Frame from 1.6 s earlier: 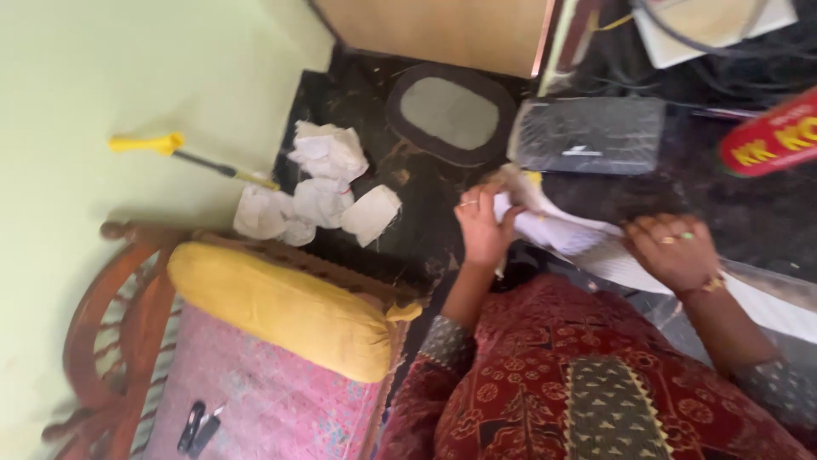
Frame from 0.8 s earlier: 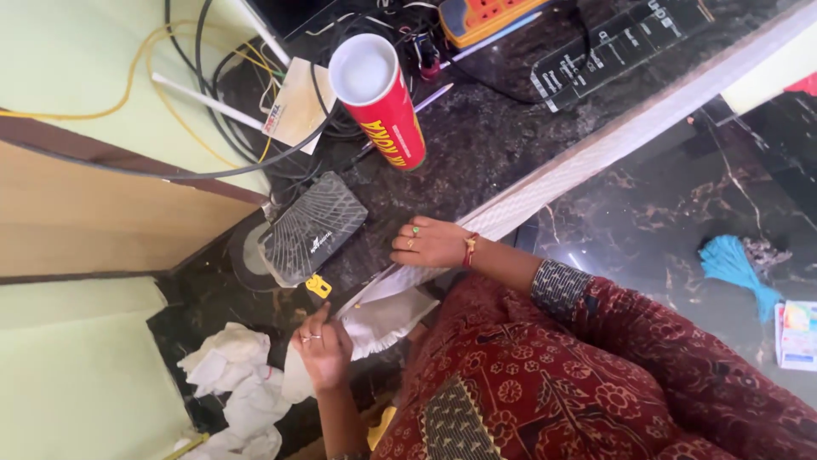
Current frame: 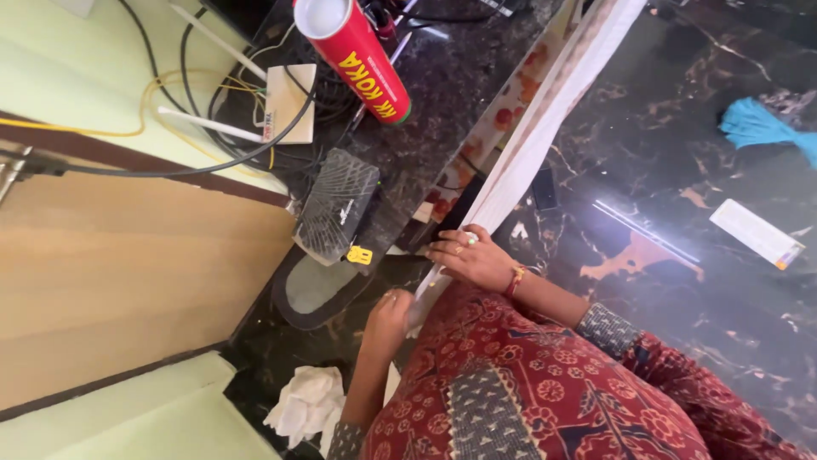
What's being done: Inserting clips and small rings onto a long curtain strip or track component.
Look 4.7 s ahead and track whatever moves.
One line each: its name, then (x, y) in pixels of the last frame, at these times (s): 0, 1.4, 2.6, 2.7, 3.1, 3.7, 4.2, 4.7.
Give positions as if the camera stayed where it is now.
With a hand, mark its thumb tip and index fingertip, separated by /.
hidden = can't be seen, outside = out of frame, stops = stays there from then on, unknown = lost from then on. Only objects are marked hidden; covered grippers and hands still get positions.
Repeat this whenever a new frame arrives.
white curtain strip with brown border: (530, 143) (428, 213) (417, 204) (418, 206) (413, 209) (411, 209) (406, 220) (408, 215)
small yellow plastic clip: hidden (397, 267) (398, 259) (395, 259) (386, 261) (378, 260) (381, 265) hidden
left hand: (409, 305)/(409, 299) (374, 278)/(376, 266) (388, 284)/(394, 280) (385, 281)/(394, 279) (376, 285)/(378, 283) (369, 286)/(367, 286) (368, 288)/(363, 287) (365, 306)/(357, 300)
right hand: (446, 271)/(428, 254) (398, 295)/(395, 287) (392, 291)/(392, 286) (388, 290)/(390, 283) (380, 292)/(384, 286) (372, 302)/(368, 293) (370, 305)/(365, 296) (386, 309)/(379, 298)

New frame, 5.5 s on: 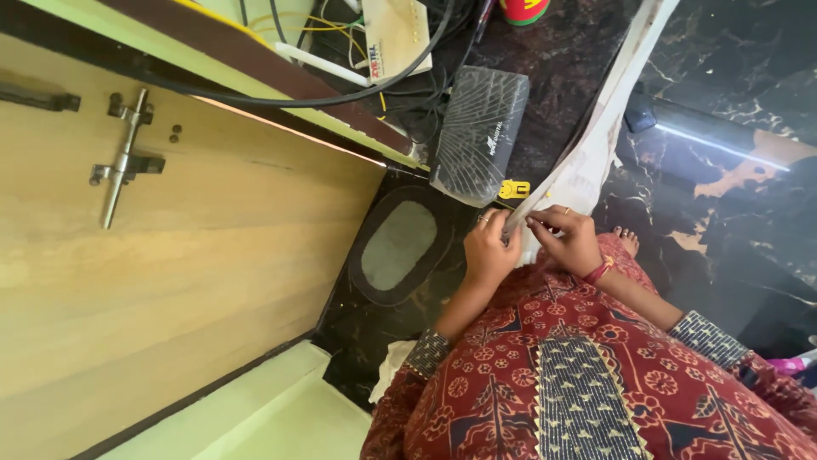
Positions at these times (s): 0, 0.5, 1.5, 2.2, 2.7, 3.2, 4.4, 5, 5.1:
white curtain strip with brown border: (594, 143) (585, 140) (584, 143) (587, 144) (592, 132) (593, 128) (571, 129) (577, 119) (578, 120)
right hand: (533, 224)/(531, 215) (529, 215)/(530, 208) (514, 217)/(513, 212) (529, 211)/(519, 212) (513, 215)/(513, 205) (527, 214)/(527, 211) (537, 248)/(525, 227) (537, 231)/(535, 220) (535, 226)/(535, 220)

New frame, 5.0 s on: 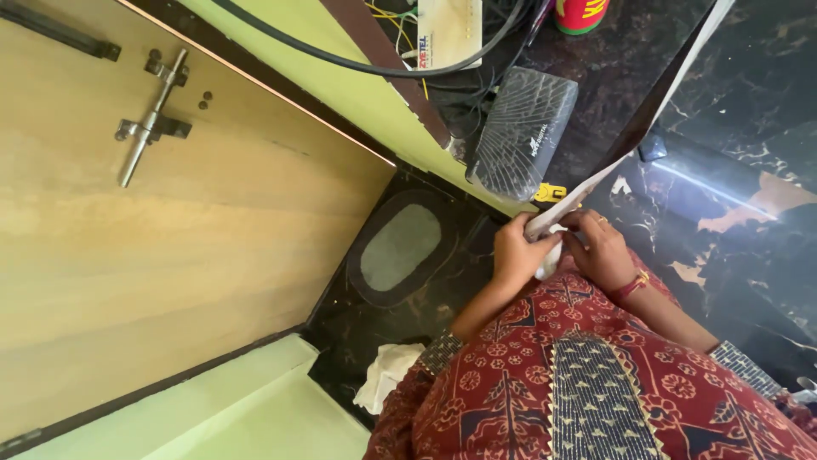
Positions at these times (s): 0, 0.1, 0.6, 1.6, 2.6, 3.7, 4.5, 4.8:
white curtain strip with brown border: (634, 132) (633, 134) (629, 122) (614, 123) (650, 116) (715, 113) (615, 192) (573, 228)
small yellow plastic clip: hidden hidden hidden (561, 189) (578, 194) (620, 223) (514, 264) (499, 253)
left hand: (559, 235)/(541, 220) (553, 232)/(540, 220) (557, 241)/(559, 230) (514, 214)/(514, 198) (548, 241)/(555, 228) (611, 265)/(610, 254) (525, 264)/(536, 256) (519, 271)/(531, 266)
right hand: (566, 235)/(567, 224) (562, 231)/(563, 225) (592, 183)/(592, 178) (558, 194)/(565, 192) (604, 203)/(615, 187) (607, 216)/(593, 221) (512, 270)/(505, 255) (505, 259)/(507, 249)

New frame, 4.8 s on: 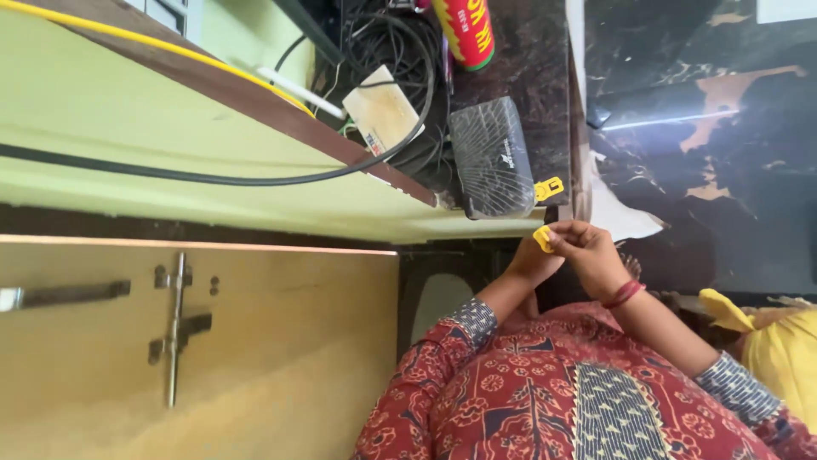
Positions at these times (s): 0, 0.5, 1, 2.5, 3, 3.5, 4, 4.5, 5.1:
white curtain strip with brown border: (594, 179) (571, 226) (563, 253) (551, 254) (556, 245) (579, 82) (566, 124) (565, 133) (559, 127)
small yellow plastic clip: (543, 238) (560, 238) hidden (555, 222) (553, 218) (551, 227) (539, 215) (534, 210) hidden
left hand: (572, 245)/(580, 233) (556, 244)/(554, 243) (555, 251)/(554, 245) (549, 241)/(549, 231) (541, 236)/(544, 220) (541, 240)/(547, 226) (533, 233)/(536, 228) (534, 231)/(539, 221) (505, 218)/(505, 203)
right hand: (551, 238)/(547, 230) (566, 243)/(564, 233) (571, 239)/(564, 225) (555, 234)/(555, 226) (559, 221)/(566, 216) (558, 221)/(569, 209) (563, 215)/(571, 200) (564, 218)/(553, 221) (532, 215)/(534, 207)

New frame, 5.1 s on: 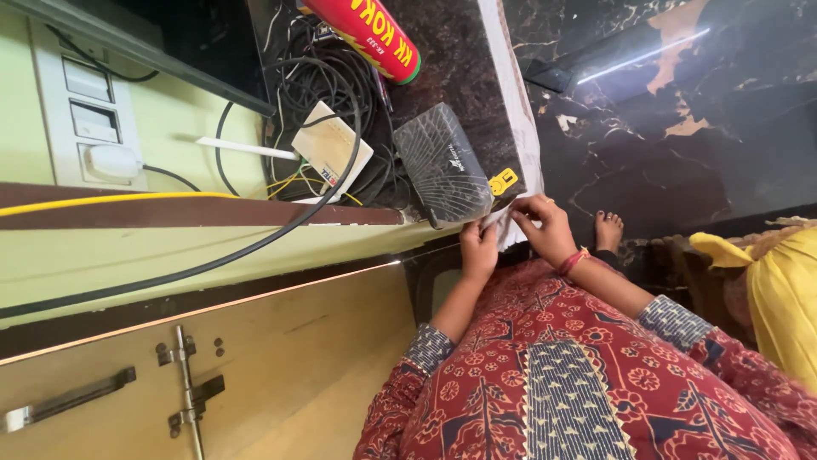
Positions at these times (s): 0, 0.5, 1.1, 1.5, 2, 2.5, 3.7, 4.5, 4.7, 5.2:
white curtain strip with brown border: (521, 121) (519, 121) (525, 120) (526, 122) (524, 119) (513, 122) (517, 113) (527, 112) (532, 104) (541, 44)
left hand: (493, 222)/(489, 207) (486, 218)/(479, 203) (487, 215)/(483, 206) (486, 215)/(479, 208) (493, 215)/(483, 204) (478, 211)/(473, 224) (479, 204)/(459, 198) (451, 203)/(439, 199) (466, 203)/(446, 204) (502, 179)/(493, 156)
right hand: (514, 215)/(515, 206) (510, 218)/(504, 209) (504, 208)/(497, 207) (496, 208)/(495, 209) (505, 218)/(505, 217) (528, 227)/(525, 226) (668, 179)/(661, 179) (676, 181)/(669, 182) (674, 182)/(668, 183) (680, 184)/(702, 149)

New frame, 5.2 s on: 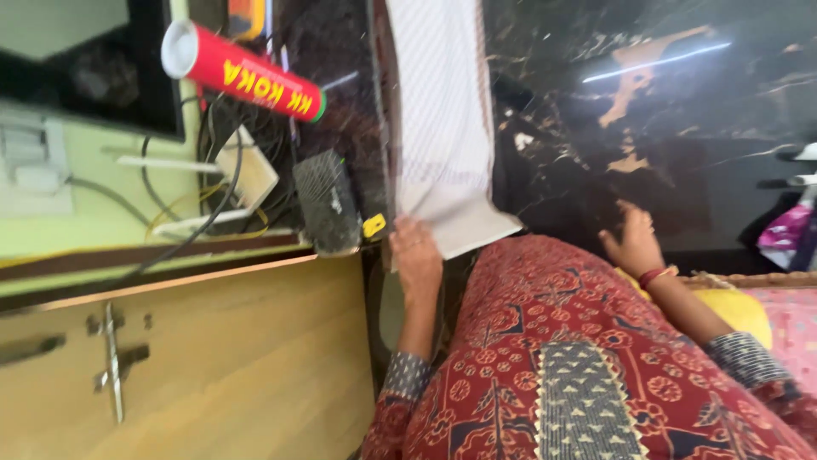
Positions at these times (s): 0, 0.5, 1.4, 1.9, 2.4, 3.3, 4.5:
white curtain strip with brown border: (440, 128) (400, 65) (474, 44) (438, 40) (438, 40) (438, 40) hidden
left hand: (428, 241)/(418, 222) (469, 202)/(450, 176) (471, 248)/(463, 248) (485, 246)/(477, 245) (484, 247)/(472, 248) (777, 99)/outside outside
right hand: (601, 233)/(620, 200) (602, 222)/(631, 185) unknown

